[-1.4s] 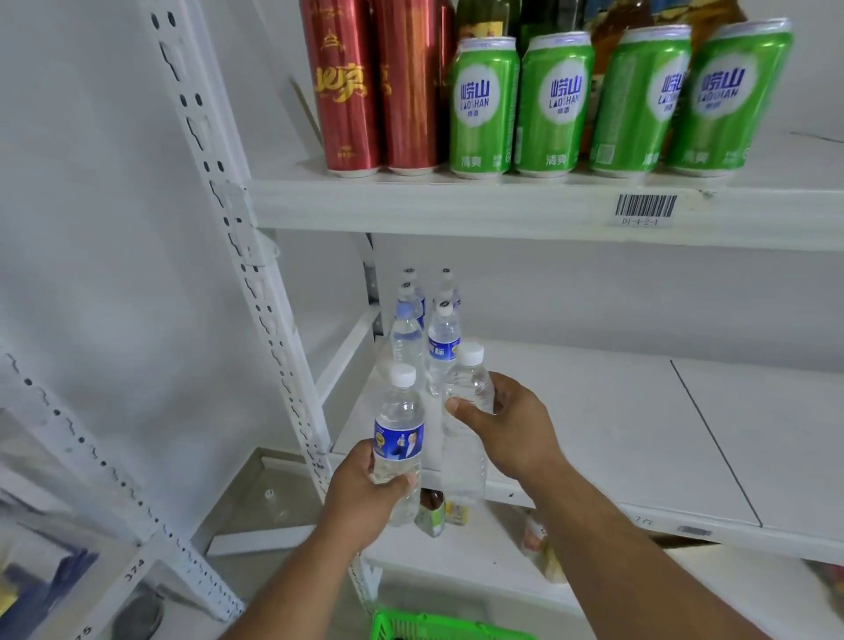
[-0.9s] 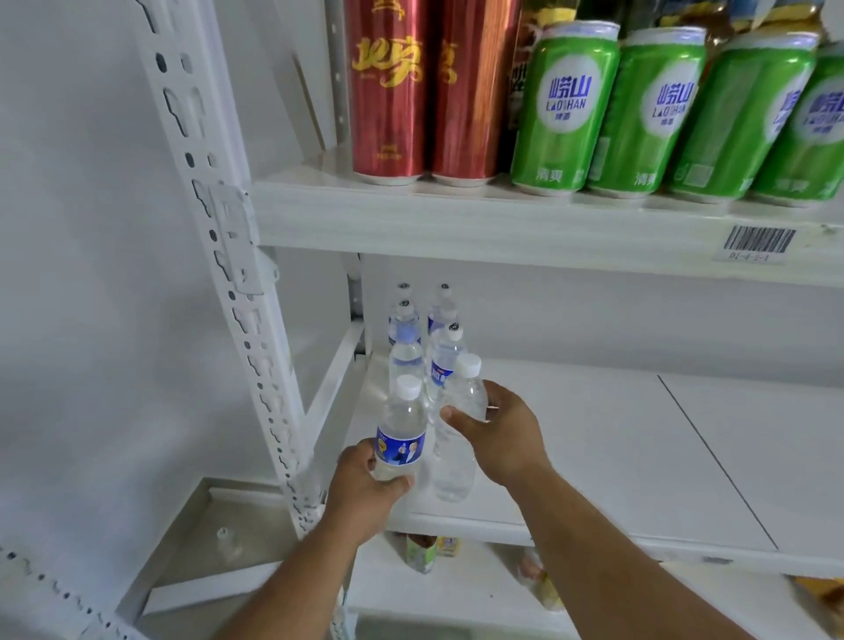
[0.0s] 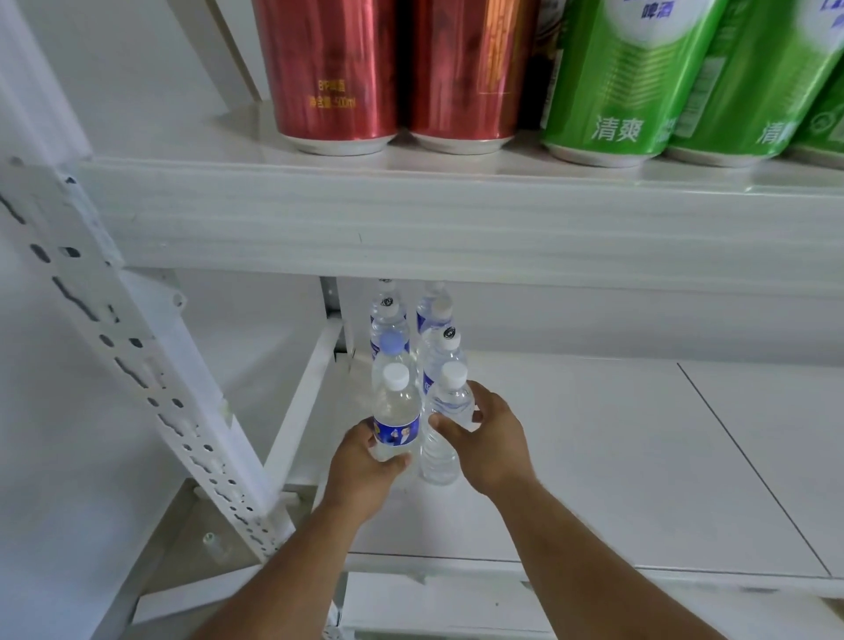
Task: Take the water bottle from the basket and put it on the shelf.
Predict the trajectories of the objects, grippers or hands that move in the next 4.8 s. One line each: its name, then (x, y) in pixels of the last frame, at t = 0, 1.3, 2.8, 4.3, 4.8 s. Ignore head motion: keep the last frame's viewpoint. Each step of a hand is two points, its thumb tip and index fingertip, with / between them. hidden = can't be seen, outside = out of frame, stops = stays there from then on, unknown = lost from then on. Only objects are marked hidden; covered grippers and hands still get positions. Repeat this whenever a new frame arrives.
blue-label water bottle with white cap: (396, 422) (394, 400) stops
clear water bottle with white cap: (447, 422) (446, 398) stops
left hand: (413, 457)/(391, 421) (392, 571)/(374, 502) outside outside outside
right hand: (436, 414)/(461, 379) (451, 565)/(479, 506) outside outside outside

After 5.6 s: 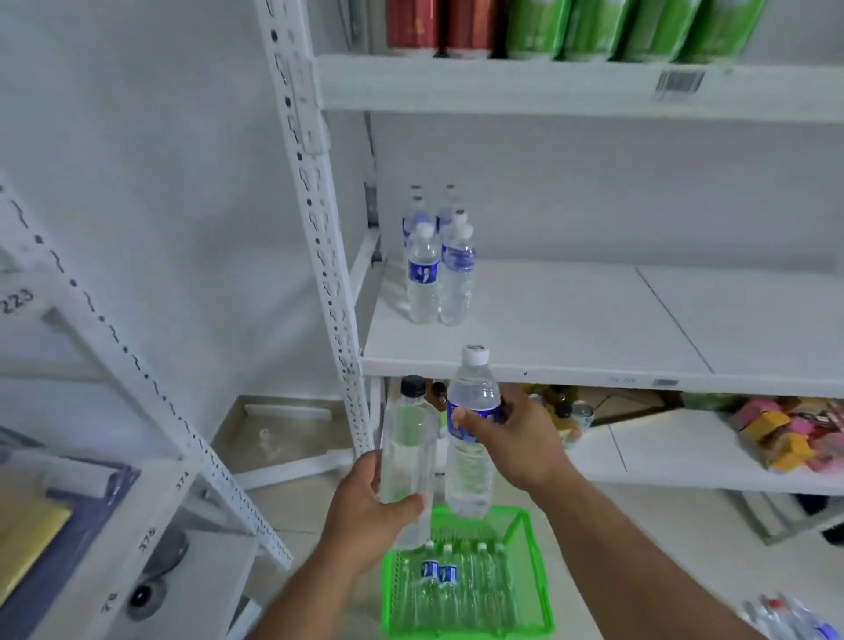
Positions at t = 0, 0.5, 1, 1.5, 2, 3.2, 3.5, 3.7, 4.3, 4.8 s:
clear bottle with black cap: (409, 459) (445, 403) (449, 360) (421, 316) (420, 297) stops
blue-label water bottle with white cap: (471, 430) (516, 374) (517, 326) (470, 299) (466, 287) (461, 288) stops
left hand: (424, 510)/(403, 468) (470, 445)/(436, 403) (464, 396)/(444, 360) (432, 345)/(414, 317) (432, 325)/(415, 298) (434, 323)/(414, 297) (432, 327)/(408, 295) (429, 329)/(401, 298) (435, 370)/(408, 338) (500, 523)/(464, 480)
right hand: (459, 414)/(465, 403) (507, 356)/(508, 345) (510, 311)/(516, 301) (459, 292)/(467, 278) (457, 285)/(462, 270) (450, 284)/(460, 268) (453, 292)/(463, 270) (460, 303)/(485, 285) (483, 353)/(503, 329) (546, 510)/(549, 468)

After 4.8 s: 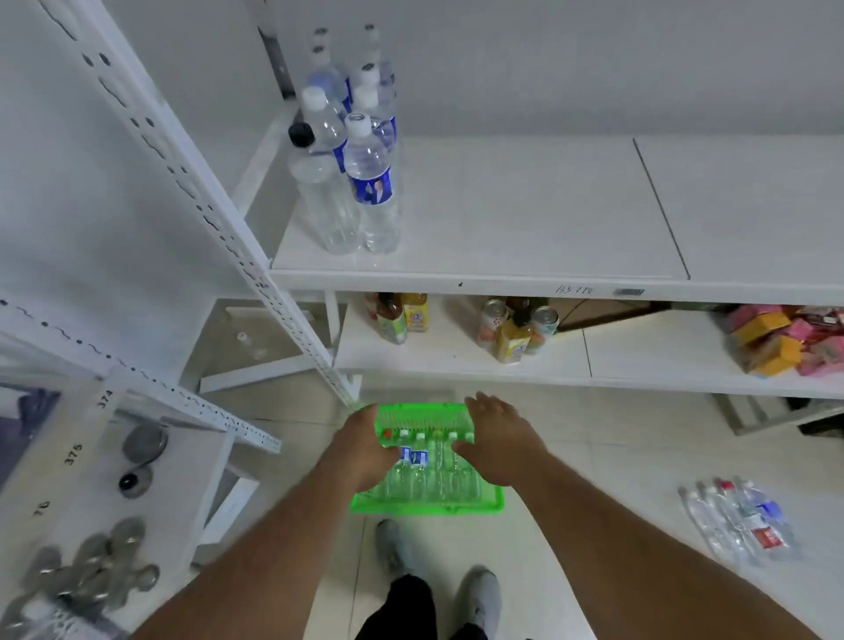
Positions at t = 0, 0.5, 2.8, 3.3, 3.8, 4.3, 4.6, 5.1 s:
blue-label water bottle with white cap: (419, 465) (419, 465) (418, 462) (411, 457) (389, 413) (353, 412) (359, 403) (462, 314)
clear bottle with lime-green cap: (437, 466) (437, 466) (434, 462) (431, 456) (426, 401) (417, 393) (452, 374) (563, 285)
left hand: (401, 451)/(374, 403) (406, 488)/(398, 453) (429, 471)/(410, 469) (421, 470)/(410, 471) (402, 439)/(388, 430) (371, 457)/(355, 423) (380, 456)/(368, 402) (480, 367)/(458, 317)
right hand: (452, 438)/(469, 391) (448, 484)/(460, 441) (427, 444)/(433, 452) (424, 441)/(431, 446) (419, 389)/(427, 387) (407, 369)/(412, 351) (436, 342)/(447, 327) (552, 248)/(564, 227)

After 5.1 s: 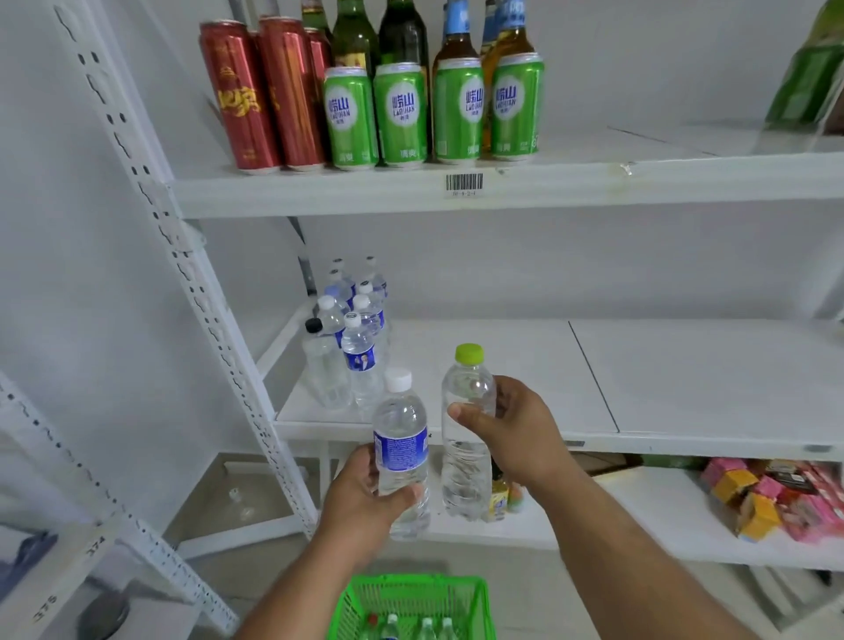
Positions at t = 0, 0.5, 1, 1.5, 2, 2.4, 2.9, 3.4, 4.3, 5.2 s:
blue-label water bottle with white cap: (401, 451) (408, 399) (412, 365) (426, 328) (421, 304) stops
clear bottle with lime-green cap: (467, 430) (466, 387) (469, 355) (463, 323) (452, 303) stops
left hand: (417, 496)/(401, 455) (422, 428)/(408, 402) (425, 386)/(410, 363) (437, 346)/(423, 328) (430, 318)/(419, 308) (428, 314)/(416, 302) (436, 328)/(420, 310) (411, 389)/(416, 354) (398, 620)/(395, 565) (371, 635)/(360, 613)
right hand: (453, 405)/(464, 392) (450, 361)/(465, 349) (452, 330)/(469, 318) (451, 301)/(461, 294) (441, 287)/(451, 282) (456, 289)/(460, 283) (451, 312)/(468, 307) (420, 380)/(443, 352) (462, 606)/(479, 556) (411, 623)/(432, 605)

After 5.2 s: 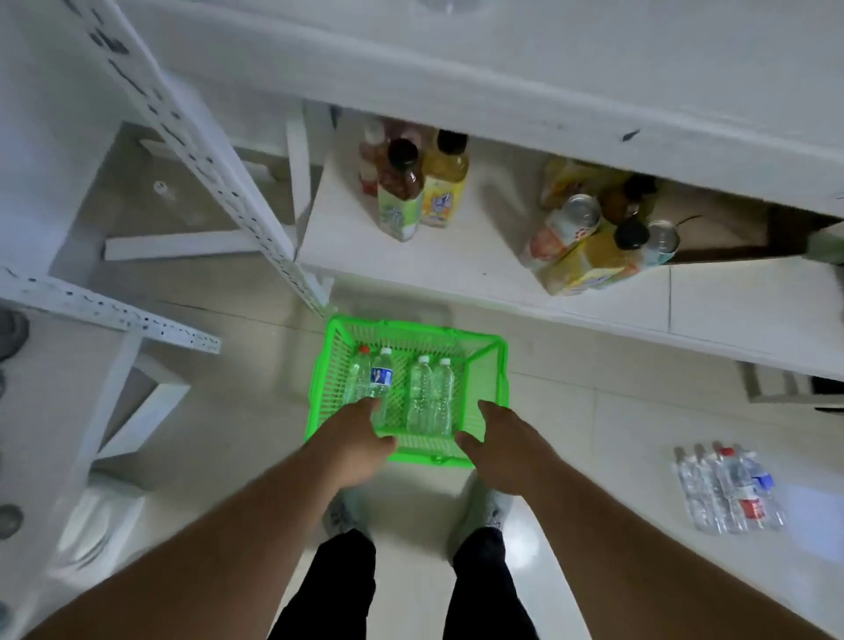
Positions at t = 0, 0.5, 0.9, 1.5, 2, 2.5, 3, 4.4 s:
clear ribbed water bottle with white cap: (421, 395) (421, 395) (420, 394) (412, 380) (405, 408) hidden hidden outside
clear ribbed water bottle with white cap: (443, 396) (443, 396) (442, 397) (448, 378) (553, 399) hidden hidden hidden
left hand: (396, 436)/(374, 396) (422, 411)/(397, 398) (431, 409)/(406, 398) (425, 403)/(407, 398) (406, 504)/(401, 434) unknown
right hand: (458, 431)/(482, 401) (443, 386)/(460, 391) (431, 376)/(444, 385) (440, 358)/(454, 367) (539, 368)/(555, 319) unknown

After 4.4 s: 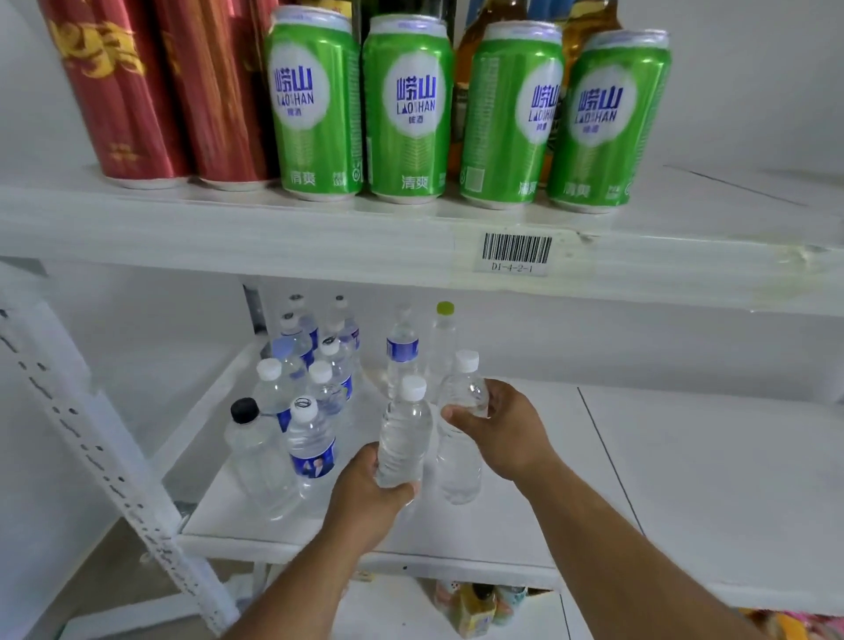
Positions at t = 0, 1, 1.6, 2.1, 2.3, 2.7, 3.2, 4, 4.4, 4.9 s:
clear ribbed water bottle with white cap: (404, 442) (404, 374) (404, 372) (403, 375) (403, 375) (403, 375) (403, 375) hidden hidden hidden
clear ribbed water bottle with white cap: (462, 426) (442, 377) (441, 374) (441, 379) (441, 379) (441, 379) (441, 379) hidden hidden hidden
left hand: (417, 487)/(401, 459) (414, 404)/(401, 386) (407, 404)/(388, 380) (421, 444)/(404, 404) (411, 502)/(411, 450) outside/(377, 571) outside outside outside outside
right hand: (446, 410)/(458, 396) (433, 366)/(445, 354) (439, 382)/(451, 363) (444, 428)/(462, 412) (430, 495)/(455, 466) outside/(430, 566) outside outside outside outside

